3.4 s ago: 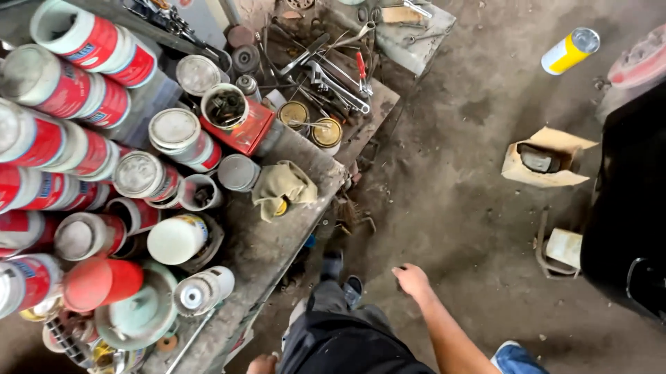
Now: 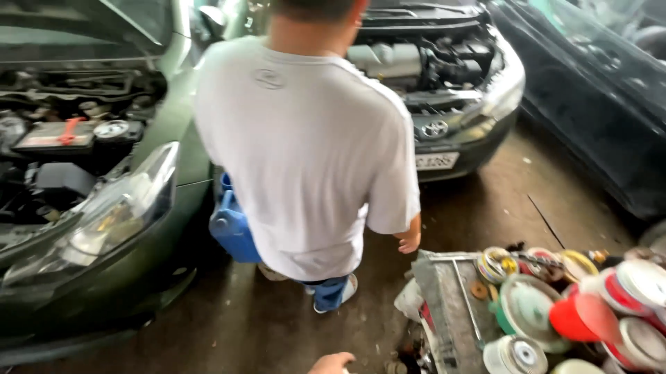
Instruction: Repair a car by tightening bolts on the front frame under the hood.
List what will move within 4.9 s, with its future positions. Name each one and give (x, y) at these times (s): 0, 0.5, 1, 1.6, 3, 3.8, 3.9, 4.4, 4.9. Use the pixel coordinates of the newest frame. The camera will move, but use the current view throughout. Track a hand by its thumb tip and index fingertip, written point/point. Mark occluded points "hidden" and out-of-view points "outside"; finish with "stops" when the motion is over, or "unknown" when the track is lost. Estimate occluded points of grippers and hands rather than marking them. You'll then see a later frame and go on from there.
small silver wrench: hidden hidden (339, 357) (362, 310) (438, 178) (407, 129) (403, 128) (391, 120) (381, 123)
left hand: (352, 372)/(348, 356) outside/(348, 373) (330, 356)/(328, 357) (352, 299)/(353, 302) (435, 180)/(434, 184) (402, 131)/(402, 135) (397, 130)/(397, 133) (386, 131)/(376, 135) (371, 132)/(367, 127)

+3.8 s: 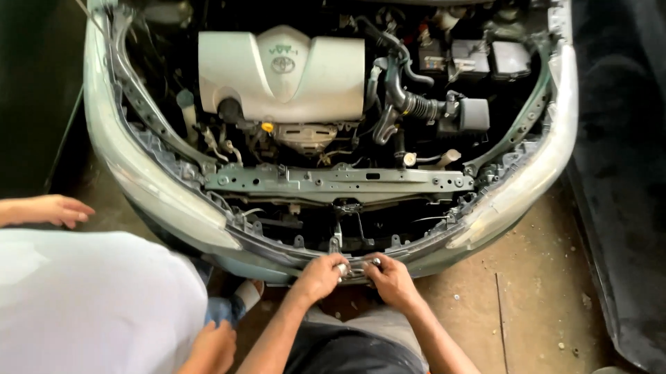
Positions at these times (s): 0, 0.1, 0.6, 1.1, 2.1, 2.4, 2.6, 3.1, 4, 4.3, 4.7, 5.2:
small silver wrench: (359, 264) (357, 248) (361, 183) (345, 169) (344, 164) (347, 167) hidden hidden (341, 170) (342, 167) hidden hidden
left hand: (345, 270)/(346, 268) (343, 252)/(345, 247) (339, 209)/(326, 198) (324, 178)/(322, 161) (323, 172)/(324, 147) (336, 160)/(337, 151) (344, 176)/(346, 143) (345, 170)/(348, 151) (332, 172)/(331, 135) (332, 174)/(331, 136) (337, 172)/(338, 140) (339, 186)/(342, 147)
right hand: (366, 264)/(364, 262) (362, 248)/(361, 245) (368, 182)/(367, 181) (344, 170)/(345, 168) (343, 165)/(345, 165) (348, 169)/(351, 171) (352, 170)/(355, 171) (359, 175)/(363, 174) (351, 172)/(356, 173) (351, 167)/(355, 168) (359, 172)/(359, 172) (349, 175)/(350, 178)

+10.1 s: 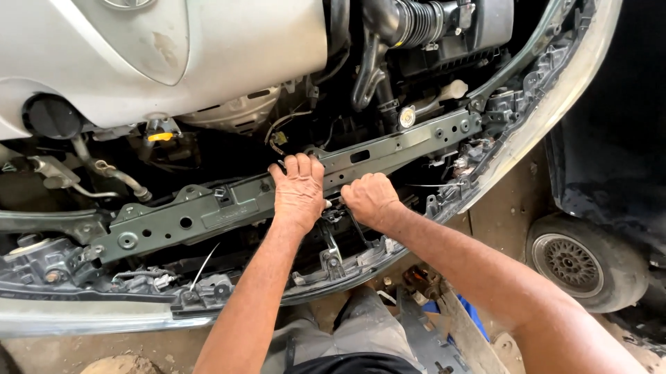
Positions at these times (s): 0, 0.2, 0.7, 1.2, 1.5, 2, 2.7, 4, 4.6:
left hand: (322, 201)/(310, 155) (316, 197)/(311, 155) (321, 201)/(309, 154) (322, 201)/(310, 151) (321, 203)/(309, 152) (323, 201)/(310, 150) (323, 199)/(312, 150) (323, 195)/(311, 146) (337, 198)/(327, 152)
right hand: (353, 199)/(357, 198) (350, 200)/(358, 198) (348, 202)/(358, 200) (346, 199)/(359, 188) (354, 197)/(359, 189) (352, 198)/(358, 190) (352, 194)/(356, 188) (337, 195)/(335, 191) (346, 197)/(344, 194)

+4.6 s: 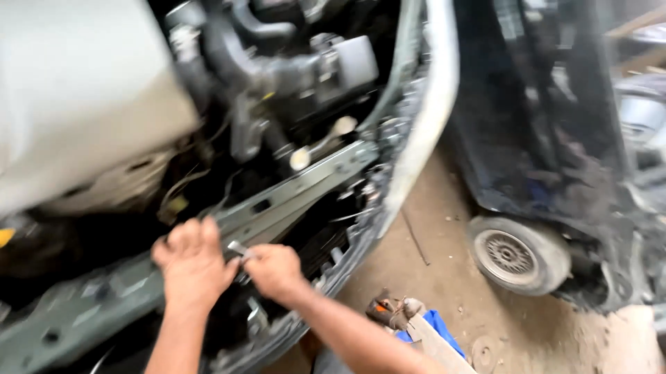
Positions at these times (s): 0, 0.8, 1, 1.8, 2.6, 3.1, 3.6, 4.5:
small silver wrench: (240, 250) (249, 241) (268, 239) (256, 268) (245, 262) (243, 245) (240, 250) (242, 242)
left hand: (238, 262)/(209, 220) (224, 270)/(189, 242) (220, 292)/(209, 278) (224, 279)/(225, 277) (232, 262)/(232, 264) (231, 269)/(223, 259) (232, 280)/(225, 262) (233, 272)/(229, 254)
right hand: (246, 259)/(246, 255) (245, 254)/(245, 252) (254, 251)/(253, 252) (263, 285)/(252, 279) (246, 271)/(245, 263) (242, 255)/(246, 252) (237, 259)/(242, 252) (237, 253)/(244, 252)

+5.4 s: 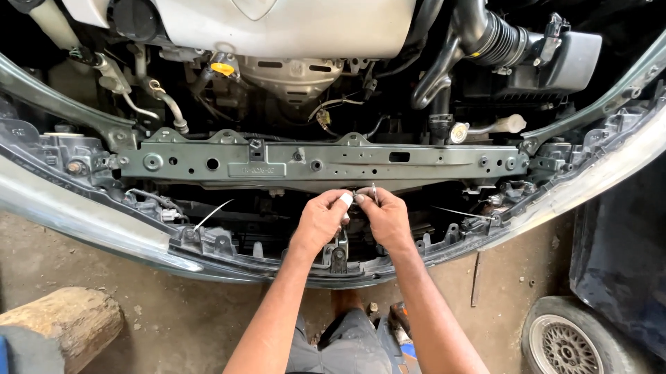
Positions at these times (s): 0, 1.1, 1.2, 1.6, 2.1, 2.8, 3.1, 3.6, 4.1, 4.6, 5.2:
small silver wrench: (375, 194) (377, 232) (376, 233) (375, 234) (367, 242) (360, 228) (357, 214) (352, 204) (354, 201) (354, 201) hidden
left hand: (347, 198)/(353, 196) (344, 227)/(349, 224) (344, 227)/(348, 225) (343, 229)/(345, 228) (344, 235)/(343, 234) (348, 216)/(348, 218) (342, 213)/(347, 208) (337, 220)/(335, 197) (343, 213)/(340, 204) stops
right hand: (361, 197)/(359, 195) (384, 229)/(377, 230) (384, 230)/(377, 230) (380, 231)/(372, 229) (382, 245)/(384, 235) (364, 236)/(356, 220) (368, 223)/(355, 210) (361, 206)/(351, 196) (362, 204)/(351, 196) (363, 200)/(353, 192) (363, 206)/(349, 198)

